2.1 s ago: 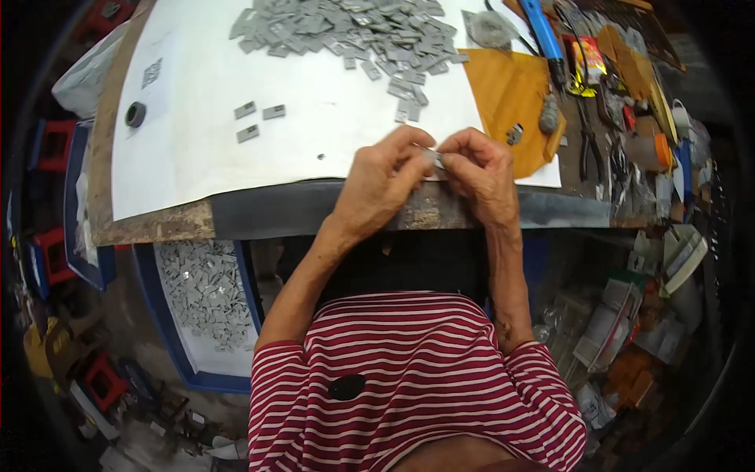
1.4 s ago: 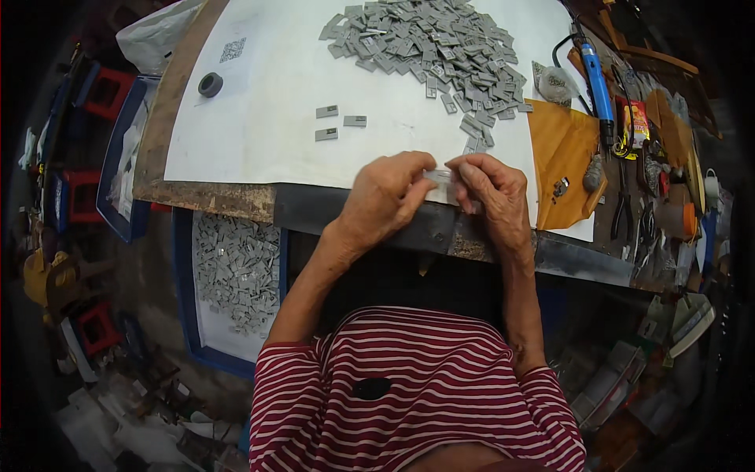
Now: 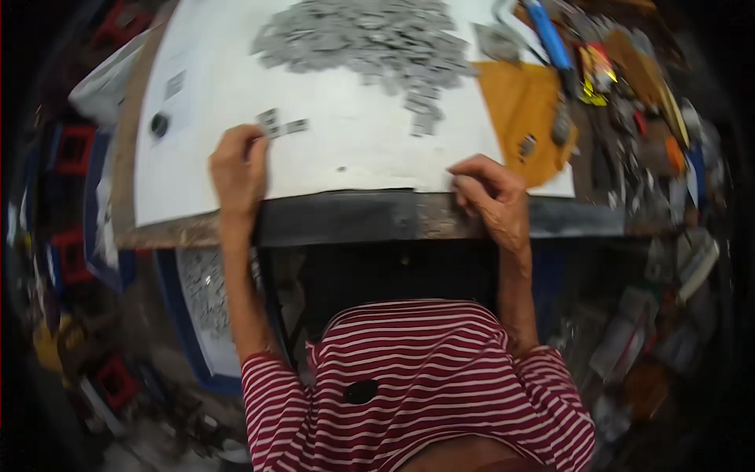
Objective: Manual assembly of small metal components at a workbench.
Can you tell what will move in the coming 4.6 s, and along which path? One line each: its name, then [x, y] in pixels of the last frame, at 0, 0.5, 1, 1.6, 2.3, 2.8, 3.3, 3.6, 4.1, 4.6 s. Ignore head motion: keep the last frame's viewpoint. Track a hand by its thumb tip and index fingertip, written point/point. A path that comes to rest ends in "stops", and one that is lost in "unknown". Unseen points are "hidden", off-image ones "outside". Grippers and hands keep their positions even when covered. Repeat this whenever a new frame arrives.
grey rectangular plate: [419, 125] [419, 125] [419, 125] [419, 125] [404, 121] [397, 136] [401, 152] [404, 155] [400, 153] [427, 155]
small shiny metal clip: hidden hidden hidden [522, 160] [518, 158] [521, 159] [529, 161] [534, 162] [537, 160] [505, 159]
left hand: [259, 140]/[256, 135] [304, 152]/[303, 142] [346, 158]/[345, 149] [362, 153]/[366, 145] [397, 133]/[402, 112] [392, 147]/[400, 132] [392, 158]/[401, 142] [393, 159]/[402, 148] [391, 157]/[393, 147] [423, 151]/[421, 143]
right hand: [459, 179]/[453, 174] [533, 162]/[531, 160] [527, 163]/[528, 160] [526, 168]/[530, 166] [519, 164]/[521, 164] [525, 163]/[521, 154] [535, 164]/[532, 156] [538, 164]/[535, 158] [542, 163]/[540, 156] [512, 159]/[507, 148]

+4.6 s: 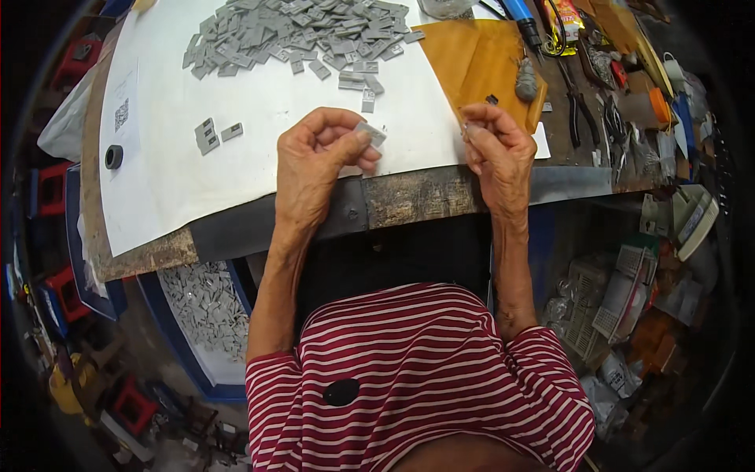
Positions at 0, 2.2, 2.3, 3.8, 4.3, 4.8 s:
grey rectangular plate: [370, 135] [395, 142] [394, 141] [214, 163] stops
small shiny metal clip: [465, 126] [403, 141] [403, 141] hidden hidden hidden
left hand: [367, 131]/[364, 123] [389, 151]/[389, 134] [389, 150]/[388, 134] [210, 175]/[203, 162] [342, 123]/[334, 109] [365, 112]/[349, 104]
right hand: [473, 125]/[466, 114] [414, 136]/[407, 134] [414, 134]/[407, 133] [438, 138]/[424, 137] unknown

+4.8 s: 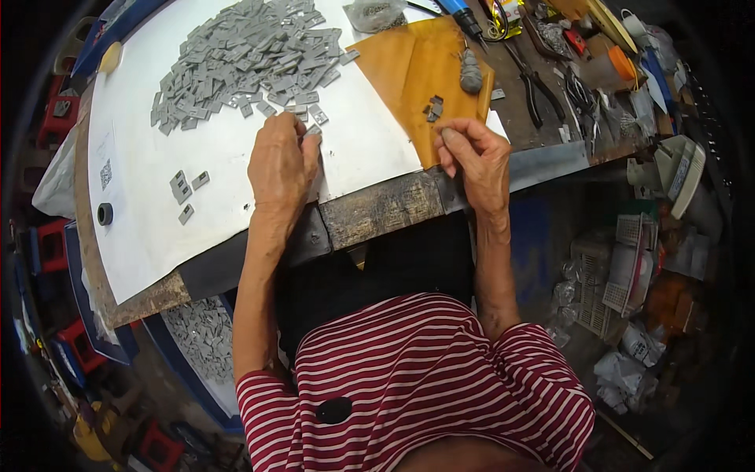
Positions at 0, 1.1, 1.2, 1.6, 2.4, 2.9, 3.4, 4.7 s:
grey rectangular plate: [314, 131] [313, 144] [318, 146] [326, 158] [322, 163] [324, 164] [327, 165] [357, 169]
small shiny metal clip: hidden hidden hidden hidden hidden [432, 124] [433, 124] [364, 163]
left hand: [313, 140]/[297, 136] [305, 151]/[303, 148] [310, 153]/[307, 149] [318, 162]/[316, 157] [318, 167]/[316, 157] [320, 170]/[320, 158] [323, 170]/[322, 158] [356, 154]/[363, 168]
right hand: [445, 131]/[436, 129] [438, 125]/[439, 120] [438, 124]/[440, 119] [435, 126]/[439, 120] [451, 128]/[452, 124] [439, 127]/[443, 124] [439, 131]/[444, 128] [379, 171]/[369, 156]

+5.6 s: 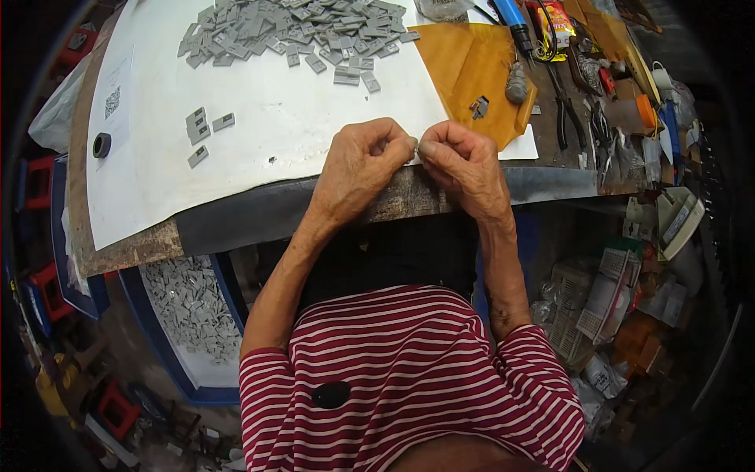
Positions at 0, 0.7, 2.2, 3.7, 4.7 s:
small shiny metal clip: [419, 147] [418, 146] [432, 136] [410, 159] [410, 154]
left hand: [409, 143]/[402, 158] [402, 138]/[406, 148] [405, 156]/[408, 136] [402, 152]/[408, 143] [401, 167]/[400, 146]
right hand: [426, 143]/[422, 149] [427, 141]/[424, 149] [437, 128]/[435, 134] [416, 155]/[416, 147] [418, 148]/[412, 145]

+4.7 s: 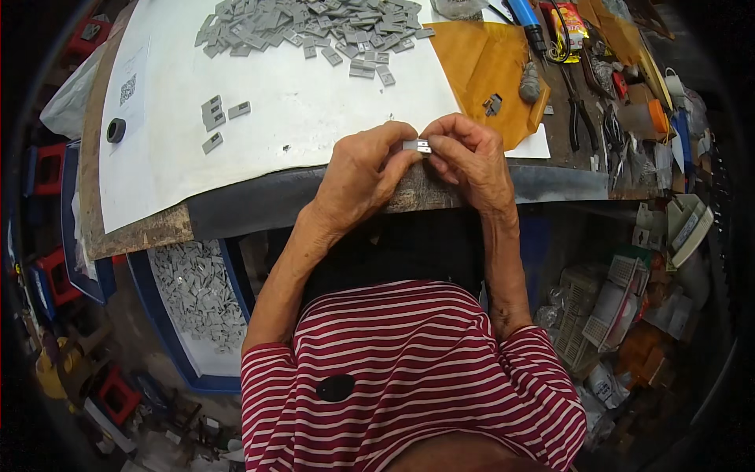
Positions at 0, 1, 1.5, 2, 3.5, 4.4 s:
grey rectangular plate: [416, 146] [354, 135] [193, 137] stops
grey rectangular plate: [362, 73] [362, 73] [362, 73] [362, 73] [357, 84] [374, 119]
left hand: [413, 159]/[413, 138] [355, 144]/[350, 127] [193, 143]/[185, 136] [191, 148]/[187, 136] [348, 83]/[353, 74] [363, 126]/[367, 113]
right hand: [431, 141]/[425, 138] [428, 128]/[416, 129] [437, 132]/[426, 130] [449, 132]/[437, 132] [501, 115]/[499, 112] [492, 126]/[493, 117]

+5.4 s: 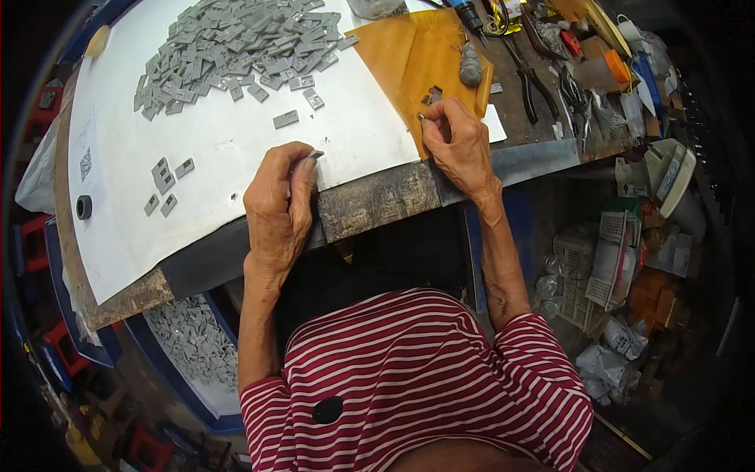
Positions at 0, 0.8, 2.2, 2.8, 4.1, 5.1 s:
grey rectangular plate: [315, 155] [324, 158] [342, 156] [345, 153] [360, 170] [364, 174]
small shiny metal clip: hidden [432, 118] [378, 142] [358, 154] [366, 168] [368, 171]
left hand: [308, 165]/[307, 153] [316, 165]/[318, 155] [338, 162]/[338, 146] [346, 161]/[345, 141] [350, 171]/[354, 162] [354, 171]/[362, 168]
right hand: [428, 120]/[434, 117] [433, 122]/[439, 119] [383, 134]/[383, 138] [365, 150]/[362, 155] [374, 159]/[375, 155] [375, 164]/[372, 163]

